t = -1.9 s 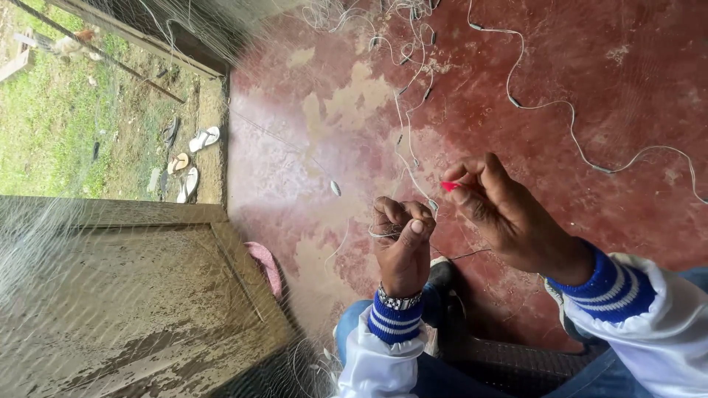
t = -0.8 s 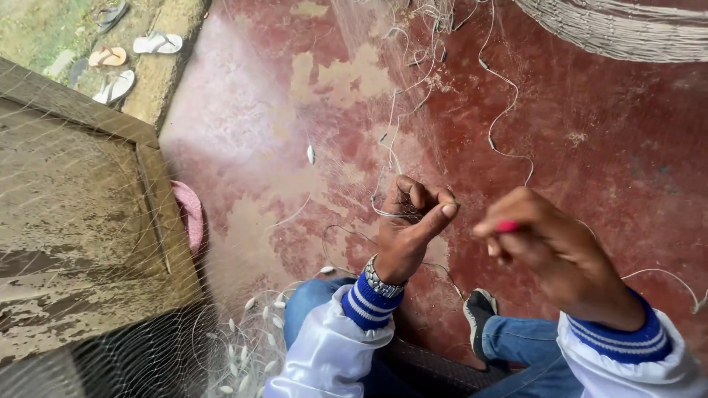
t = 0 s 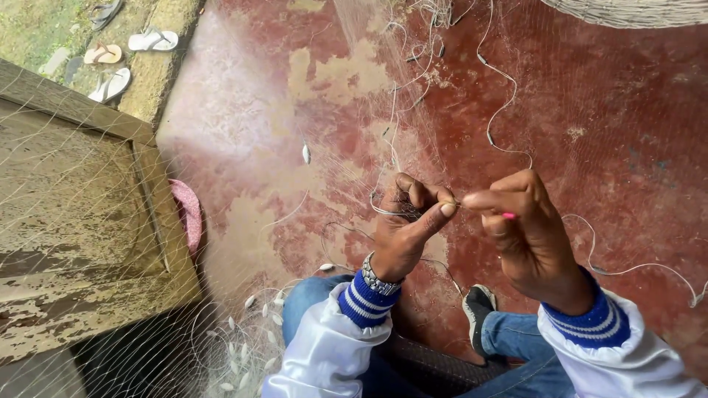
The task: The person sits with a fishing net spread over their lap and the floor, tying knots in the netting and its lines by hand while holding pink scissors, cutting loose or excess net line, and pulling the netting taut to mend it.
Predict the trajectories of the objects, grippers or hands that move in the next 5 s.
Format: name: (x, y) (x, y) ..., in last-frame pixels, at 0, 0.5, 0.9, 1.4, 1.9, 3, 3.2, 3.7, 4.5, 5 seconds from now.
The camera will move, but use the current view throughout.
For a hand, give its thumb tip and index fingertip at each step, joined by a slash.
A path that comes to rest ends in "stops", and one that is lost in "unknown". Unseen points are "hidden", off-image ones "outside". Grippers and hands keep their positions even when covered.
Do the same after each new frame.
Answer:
pink netting needle: (508, 216) (502, 237) (524, 238) (526, 206) (558, 257) (488, 321) (463, 310) (500, 276) (461, 234) (565, 236)
white weighted fishing net line: (394, 164) (390, 167) (381, 200) (365, 204) (392, 173) (429, 168) (435, 163) (435, 169) stops
left hand: (448, 207)/(414, 207) (456, 207)/(425, 208) (466, 201)/(459, 197) (449, 193)/(447, 190) (446, 189)/(437, 193) (462, 214)/(434, 217) (467, 216)/(441, 215) (450, 206)/(432, 214) (449, 220)/(433, 219) (461, 221)/(432, 215)
right hand: (499, 226)/(476, 195) (486, 234)/(478, 203) (507, 232)/(495, 204) (506, 210)/(502, 185) (532, 267)/(514, 254) (481, 320)/(471, 326) (464, 314)/(453, 309) (496, 290)/(471, 270) (471, 245)/(461, 215) (556, 253)/(553, 217)

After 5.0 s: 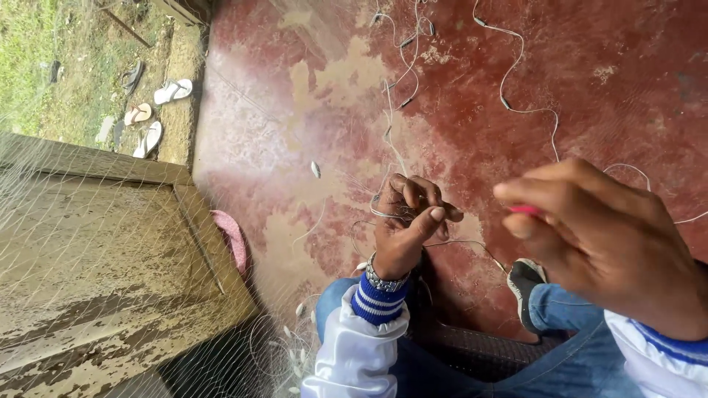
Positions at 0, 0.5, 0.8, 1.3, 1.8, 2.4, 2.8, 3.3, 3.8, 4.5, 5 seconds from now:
pink netting needle: (525, 210) (579, 308) (622, 314) (647, 274) (497, 167) (458, 186) (462, 169) (451, 186) (428, 205) (412, 341) (463, 195)
left hand: (440, 208)/(413, 208) (438, 207)/(407, 206) (443, 210)/(409, 206) (441, 207)/(410, 206) (425, 198)/(428, 189) (420, 203)/(422, 210) (425, 205)/(426, 212) (426, 209)/(428, 215) (441, 210)/(443, 211) (429, 207)/(422, 216) (431, 210)/(422, 219)
right hand: (520, 229)/(510, 192) (565, 315)/(536, 299) (587, 312)/(543, 298) (578, 277)/(546, 278) (511, 175)/(509, 161) (478, 189)/(464, 174) (509, 166)/(469, 160) (474, 184)/(461, 170) (445, 220)/(428, 183) (427, 338)/(409, 338) (481, 199)/(469, 189)

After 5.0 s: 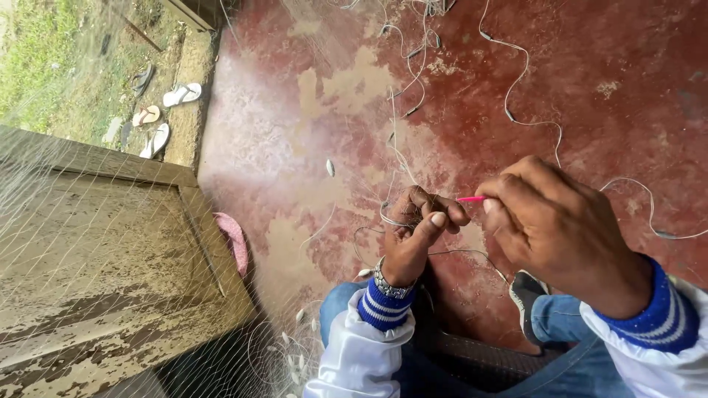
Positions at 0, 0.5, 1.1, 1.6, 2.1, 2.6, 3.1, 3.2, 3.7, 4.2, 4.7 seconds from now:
pink netting needle: (473, 199) (563, 266) (541, 206) (569, 268) (630, 249) (456, 236) (462, 189) (459, 191) (436, 235) (510, 213) (572, 235)
left hand: (441, 214)/(431, 223) (444, 217)/(435, 221) (449, 213)/(432, 218) (453, 210)/(428, 218) (450, 206)/(424, 218) (415, 199)/(432, 214) (422, 203)/(434, 217) (420, 202)/(433, 217) (439, 210)/(440, 215) (454, 209)/(428, 220) (454, 203)/(424, 217)
right hand: (491, 204)/(479, 194) (537, 264)/(507, 251) (538, 224)/(523, 190) (544, 279)/(515, 268) (552, 264)/(531, 259) (472, 241)/(444, 232) (463, 197)/(455, 178) (463, 199)/(455, 182) (450, 236)/(435, 216) (508, 231)/(514, 204) (543, 245)/(520, 236)

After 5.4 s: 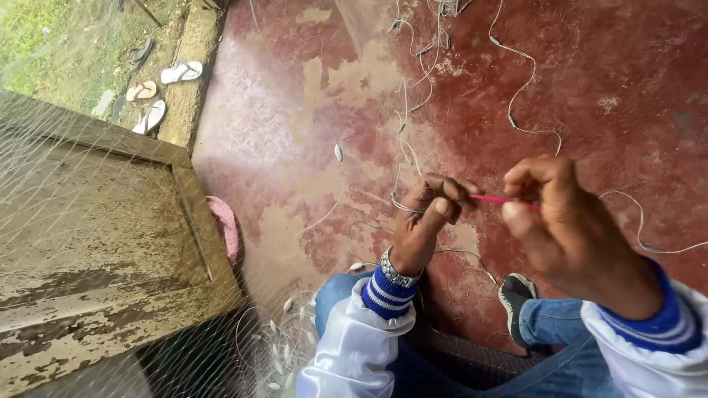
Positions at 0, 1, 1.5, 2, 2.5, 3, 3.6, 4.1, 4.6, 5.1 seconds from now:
pink netting needle: (500, 201) (468, 244) (467, 243) (460, 231) (451, 245) (447, 254) (445, 258) (457, 242) outside outside
pink-handled scissors: hidden hidden hidden hidden (528, 302) (454, 221) (444, 228) (487, 288) outside outside
white weighted fishing net line: (415, 165) (376, 211) (379, 218) (378, 217) (358, 223) (345, 228) (347, 230) (359, 225) (384, 208) (408, 264)
left hand: (450, 203)/(458, 199) (437, 229)/(437, 227) (436, 227)/(435, 226) (430, 223)/(429, 219) (420, 234)/(419, 234) (416, 242)/(419, 241) (416, 245)/(420, 242) (431, 242)/(434, 234) (355, 219)/(357, 199) (375, 284)/(368, 258)
right hand: (511, 211)/(514, 177) outside outside outside (536, 326)/(524, 301) (450, 226)/(454, 218) (437, 230)/(441, 219) (457, 271)/(464, 254) outside outside

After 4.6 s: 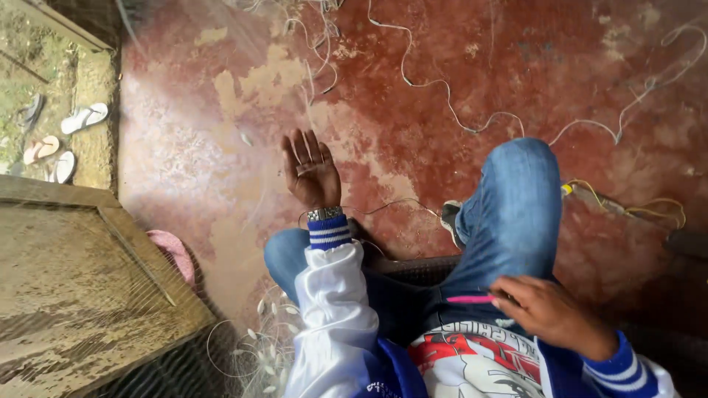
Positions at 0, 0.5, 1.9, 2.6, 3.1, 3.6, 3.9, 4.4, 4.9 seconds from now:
pink-handled scissors: (509, 300) (493, 307) (441, 190) (518, 141) (515, 148) (514, 152) (473, 187) (429, 206) (440, 191)
white weighted fishing net line: (310, 138) (345, 182) (416, 193) (434, 174) (427, 177) (428, 177) (430, 181) (404, 208) (410, 200)
left hand: (287, 154)/(285, 137) (323, 206)/(310, 189) (383, 190)/(366, 168) (345, 216)/(351, 207) (341, 211)/(349, 202) (343, 214)/(350, 205) (374, 213)/(380, 193) (382, 216)/(400, 199) (380, 213)/(396, 208)
right hand: (492, 302)/(493, 299) (491, 310)/(499, 310) (425, 165)/(407, 178) (524, 108)/(506, 105) (522, 116)/(504, 110) (512, 125)/(500, 117) (457, 172)/(443, 165) (416, 195)/(405, 194) (422, 172)/(408, 166)

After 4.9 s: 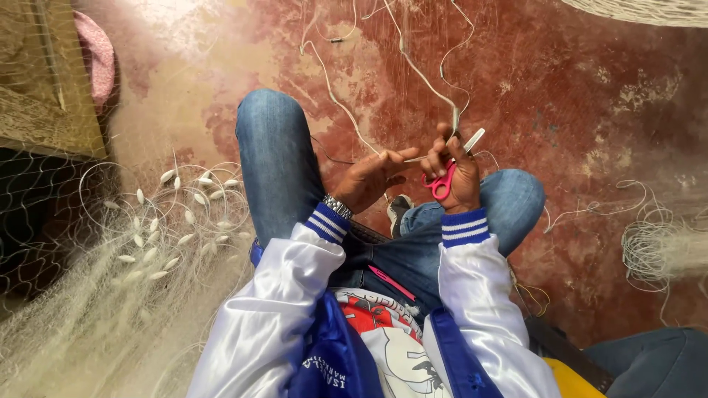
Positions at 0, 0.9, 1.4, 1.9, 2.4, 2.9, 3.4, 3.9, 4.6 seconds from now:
pink-handled scissors: (452, 169) (428, 183) (428, 179) (430, 178) (412, 148) (398, 165) (397, 180) (385, 165) (384, 152)
white weighted fishing net line: (420, 159) (405, 162) (395, 152) (402, 158) (383, 147) (377, 148) (381, 150) (378, 146) (381, 143)
left hand: (384, 154)/(402, 159) (374, 147)/(385, 127) (359, 137)/(366, 135) (364, 141)/(368, 146) (365, 145)/(369, 144) (370, 151)/(372, 148) (372, 144)/(371, 122) (373, 138)/(377, 132) (377, 142)/(379, 137)
right hand: (451, 141)/(442, 127) (422, 160)/(407, 158) (421, 152)/(408, 150) (424, 148)/(410, 147) (413, 152)/(406, 151) (391, 155)/(391, 153) (393, 156)/(389, 155) (383, 161)/(381, 161) (385, 149)/(383, 146)

